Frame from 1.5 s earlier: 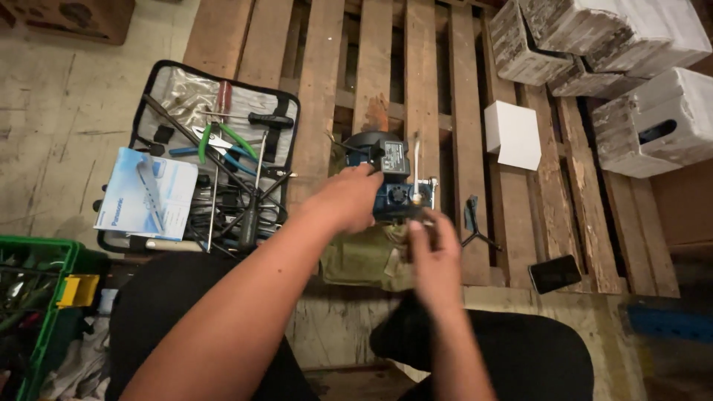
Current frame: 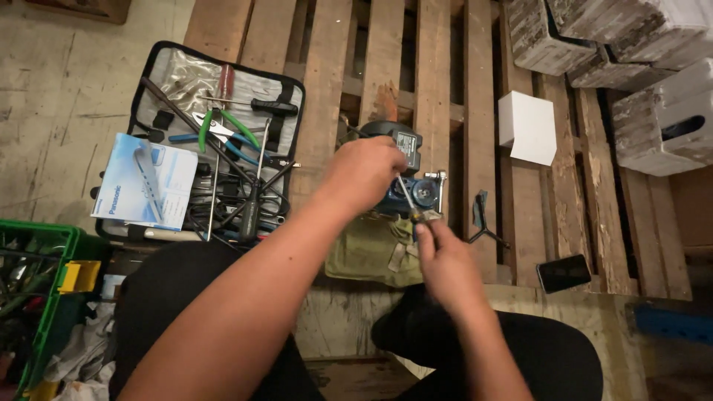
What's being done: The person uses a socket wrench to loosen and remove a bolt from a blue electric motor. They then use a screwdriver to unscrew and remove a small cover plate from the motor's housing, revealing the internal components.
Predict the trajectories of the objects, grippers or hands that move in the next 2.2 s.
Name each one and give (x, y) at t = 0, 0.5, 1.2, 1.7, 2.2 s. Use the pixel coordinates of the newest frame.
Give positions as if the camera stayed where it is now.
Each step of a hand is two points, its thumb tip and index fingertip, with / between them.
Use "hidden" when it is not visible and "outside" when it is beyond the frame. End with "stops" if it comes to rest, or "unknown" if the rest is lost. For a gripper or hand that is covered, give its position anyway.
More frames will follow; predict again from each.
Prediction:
black-handled screwdriver: (417, 215) (413, 213) (400, 223) (402, 210) (397, 209)
left hand: (394, 171)/(398, 174) (383, 210)/(374, 155) stops
right hand: (415, 227)/(418, 235) (414, 226)/(416, 249) (400, 218)/(385, 236) (403, 208)/(389, 229) (395, 204)/(378, 224)

